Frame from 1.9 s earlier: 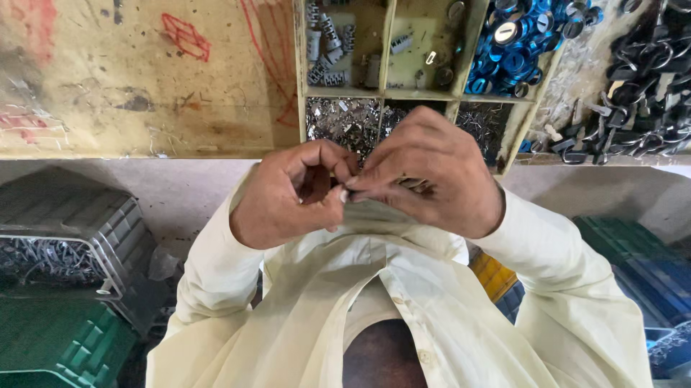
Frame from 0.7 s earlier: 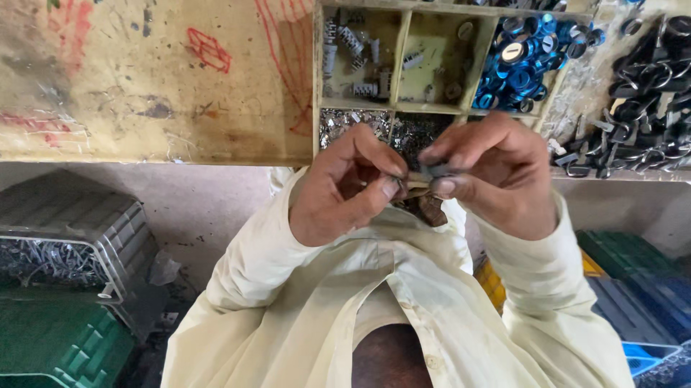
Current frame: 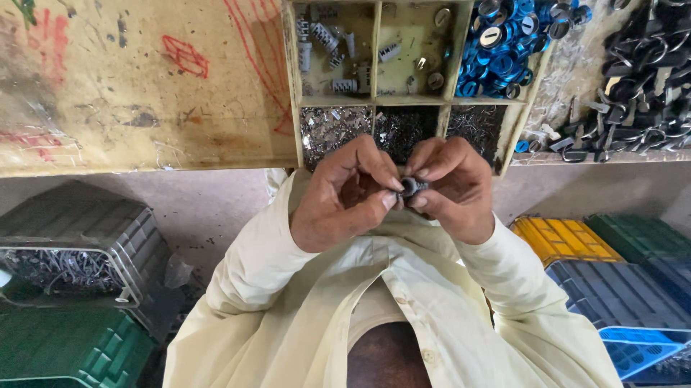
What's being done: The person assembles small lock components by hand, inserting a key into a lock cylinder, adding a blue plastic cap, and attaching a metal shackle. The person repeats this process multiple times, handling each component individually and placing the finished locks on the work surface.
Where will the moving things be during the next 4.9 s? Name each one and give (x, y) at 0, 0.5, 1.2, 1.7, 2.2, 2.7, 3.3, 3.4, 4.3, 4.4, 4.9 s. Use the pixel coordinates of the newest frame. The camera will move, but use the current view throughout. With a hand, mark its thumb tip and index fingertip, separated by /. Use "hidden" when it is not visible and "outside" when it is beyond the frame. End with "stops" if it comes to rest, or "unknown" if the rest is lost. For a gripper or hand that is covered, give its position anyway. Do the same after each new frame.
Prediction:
grey lock cylinder: (411, 188) (402, 190) (436, 203) (407, 177) (403, 172) (400, 166) hidden hidden hidden hidden hidden
blue lock cap: hidden hidden hidden hidden (433, 178) (419, 181) (411, 225) (417, 215) (431, 206) (424, 201) (464, 171)
black-headed keys on a ring: hidden hidden hidden hidden hidden hidden hidden hidden (555, 189) (492, 180) (431, 194)
left hand: (386, 200)/(383, 187) (382, 203)/(370, 188) (417, 213)/(422, 190) (404, 212)/(413, 192) (415, 201)/(433, 178) (406, 196)/(423, 172) (411, 243)/(418, 216) (425, 230)/(430, 200) (430, 214)/(445, 189) (420, 209)/(435, 187) (406, 210)/(417, 196)
right hand: (416, 199)/(428, 179) (408, 182)/(417, 168) (422, 203)/(440, 193) (521, 99)/(533, 84) (444, 185)/(482, 153) (447, 185)/(449, 170) (437, 227)/(444, 212) (445, 216)/(451, 202) (565, 184)/(593, 167) (501, 186)/(536, 180) (441, 211)/(469, 204)

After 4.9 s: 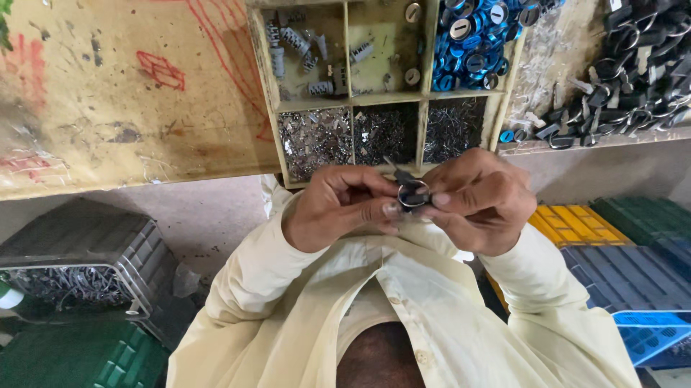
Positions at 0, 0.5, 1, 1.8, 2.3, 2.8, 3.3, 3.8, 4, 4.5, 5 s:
blue lock cap: (452, 164) (495, 126) (545, 82) stops
black-headed keys on a ring: (413, 192) (566, 72) (547, 59) stops
tiny metal lock piece: hidden hidden (329, 192) (376, 183) (404, 178) (405, 180) (400, 181) (409, 181) (417, 173) (412, 163) (393, 171)
left hand: (390, 210)/(401, 195) (331, 162)/(326, 155) (324, 204)/(312, 188) (350, 182)/(345, 155) (390, 185)/(397, 166) (387, 189)/(393, 171) (389, 200)/(386, 177) (394, 190)/(401, 180) (405, 171)/(422, 170) (393, 168)/(412, 166) (388, 180)/(389, 183)
right hand: (425, 208)/(452, 200) (561, 112)/(572, 94) (398, 158)/(399, 146) (407, 166)/(410, 154) (426, 180)/(420, 178) (421, 180)/(415, 180) (416, 176)/(444, 158) (459, 165)/(473, 153) (424, 185)/(441, 182) (420, 168)/(434, 166) (407, 175)/(413, 180)

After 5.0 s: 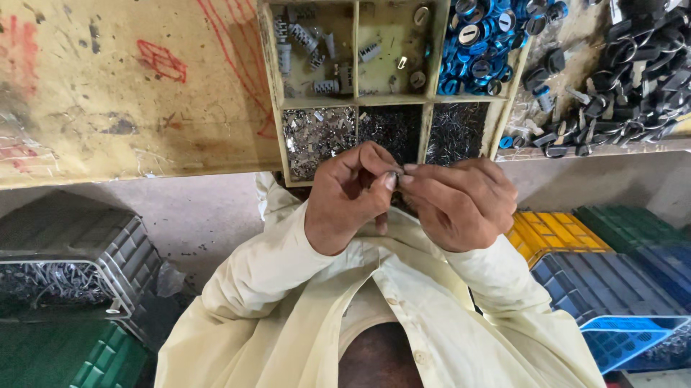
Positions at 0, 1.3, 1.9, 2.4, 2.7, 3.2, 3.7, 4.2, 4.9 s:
grey lock cylinder: (545, 101) (545, 101) (545, 101) (545, 101) (545, 101) (545, 101) (545, 101) (545, 101) (515, 224)
blue lock cap: (541, 92) (541, 92) (541, 92) (541, 92) (541, 92) (541, 92) (541, 92) (541, 92) (507, 213)
black-headed keys on a ring: (545, 70) (545, 70) (545, 70) (545, 70) (545, 70) (545, 70) (545, 70) (545, 70) (476, 187)
grey lock cylinder: (303, 37) (316, 74) (395, 195) (401, 202) (406, 207) (414, 180) hidden hidden hidden
blue lock cap: hidden hidden hidden hidden hidden (456, 160) (411, 196) (428, 209) (430, 195)
tiny metal lock piece: (396, 172) (300, 162) (380, 192) hidden hidden hidden hidden hidden hidden
left hand: (391, 181)/(392, 185) (301, 170)/(289, 163) (376, 207)/(367, 193) (385, 188)/(381, 174) (393, 221)/(412, 186) (406, 207)/(418, 161) (398, 206)/(410, 174) (421, 230)/(427, 199) (417, 205)/(433, 185)
right hand: (410, 177)/(417, 182) (326, 96)/(312, 75) (403, 192)/(403, 177) (405, 175)/(410, 163) (396, 216)/(419, 217) (466, 161)/(477, 148) (426, 199)/(425, 189) (440, 212)/(438, 177) (461, 196)/(498, 166)

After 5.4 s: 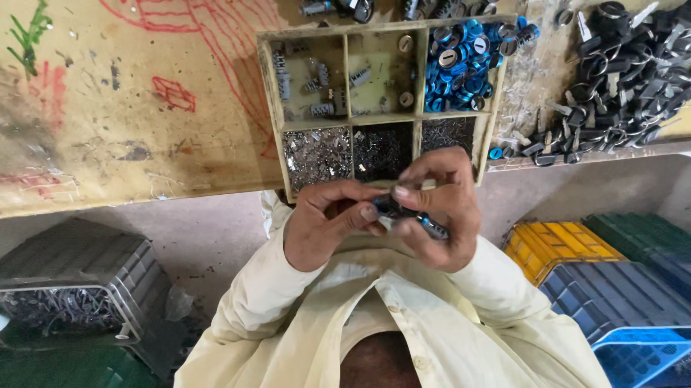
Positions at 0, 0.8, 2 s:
left hand: (373, 208)/(386, 196) (317, 176)/(311, 171) (362, 187)/(357, 174)
right hand: (388, 218)/(403, 190) (382, 165)/(385, 154) (385, 176)/(381, 161)

